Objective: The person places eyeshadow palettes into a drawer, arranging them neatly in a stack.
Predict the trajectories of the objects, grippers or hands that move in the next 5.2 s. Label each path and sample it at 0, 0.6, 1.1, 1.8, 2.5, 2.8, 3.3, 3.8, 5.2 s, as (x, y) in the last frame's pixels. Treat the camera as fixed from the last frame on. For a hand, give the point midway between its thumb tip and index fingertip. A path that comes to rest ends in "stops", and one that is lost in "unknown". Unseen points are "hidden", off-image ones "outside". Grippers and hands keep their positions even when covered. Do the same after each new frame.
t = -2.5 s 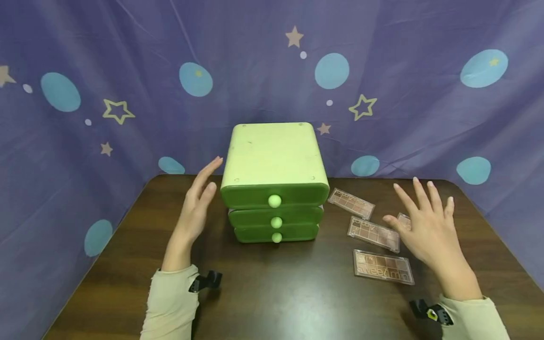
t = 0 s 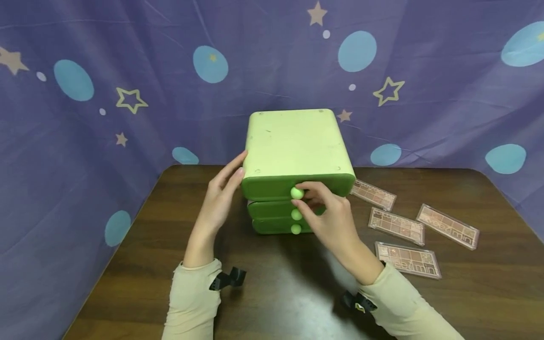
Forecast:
green drawer with round knob: (298, 187) (298, 199) (299, 216) (300, 231) stops
right hand: (288, 196) (290, 212) (291, 230) (292, 249) (320, 267) (347, 272) (382, 261) (393, 258) (394, 249)

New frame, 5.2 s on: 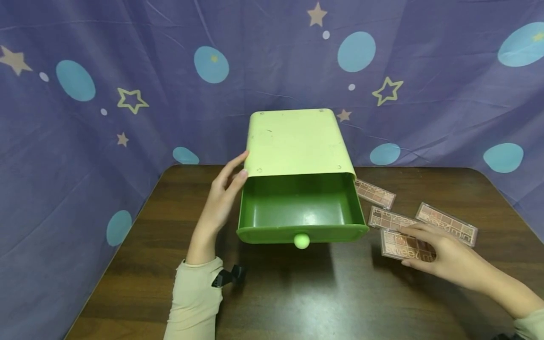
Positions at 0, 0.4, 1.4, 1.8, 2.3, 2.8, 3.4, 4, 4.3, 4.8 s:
clear eyeshadow palette: (411, 247) (415, 235) (375, 208) (337, 202) (308, 204) (305, 210) stops
right hand: (394, 247) (400, 237) (358, 209) (319, 207) (292, 208) (292, 214) (291, 207) (352, 198) (380, 203) (391, 213)

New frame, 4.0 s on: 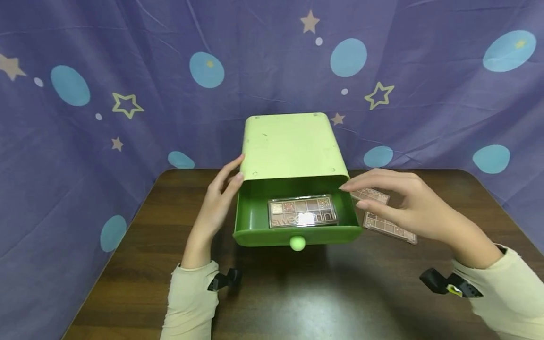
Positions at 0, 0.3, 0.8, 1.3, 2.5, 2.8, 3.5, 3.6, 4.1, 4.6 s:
clear eyeshadow palette: (390, 227) (390, 227) (390, 227) (390, 227) (389, 225) (395, 222) (406, 214) (406, 212) (401, 205) (381, 208)
right hand: (346, 199) (373, 203) (385, 214) (389, 224) (384, 228) (389, 223) (401, 217) (402, 216) (399, 213) (375, 213)

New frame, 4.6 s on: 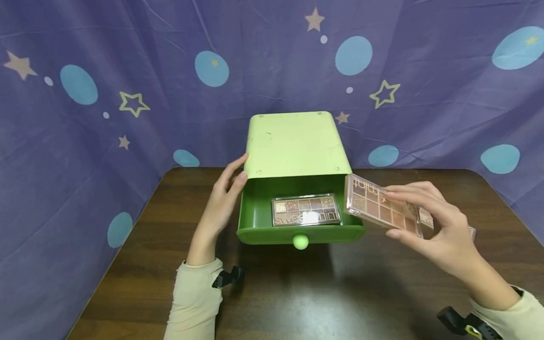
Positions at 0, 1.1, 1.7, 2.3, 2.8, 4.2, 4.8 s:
clear eyeshadow palette: (383, 207) (316, 199) (306, 207) stops
right hand: (379, 212) (313, 205) (301, 211) (299, 214) (310, 205) (436, 202) (447, 215)

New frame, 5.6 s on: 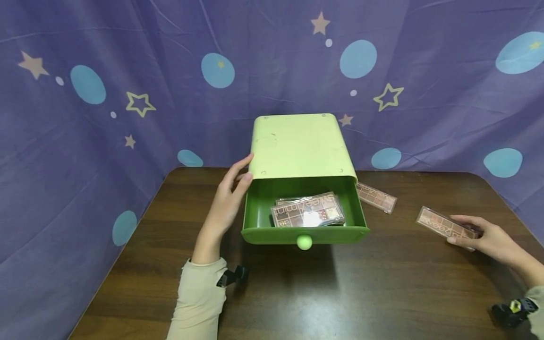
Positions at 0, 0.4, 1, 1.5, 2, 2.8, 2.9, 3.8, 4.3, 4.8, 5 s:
clear eyeshadow palette: (446, 228) (447, 228) (448, 226) (442, 220) (433, 215) (407, 205) (398, 204) (336, 201) (319, 208) stops
right hand: (445, 227) (444, 230) (444, 226) (442, 220) (432, 217) (403, 207) (395, 205) (336, 206) (318, 210) (314, 214) (314, 213)

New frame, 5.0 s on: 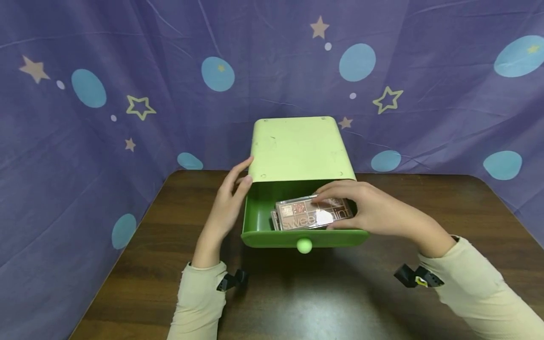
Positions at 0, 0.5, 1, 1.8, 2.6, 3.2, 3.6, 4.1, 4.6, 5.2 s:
clear eyeshadow palette: (375, 200) (375, 200) (375, 200) (375, 200) (375, 199) (375, 199) (378, 201) (386, 200) (397, 199) (418, 197)
right hand: (314, 216) (339, 205) (377, 197) (382, 200) (372, 202) (372, 203) (375, 202) (386, 200) (401, 201) (427, 199)

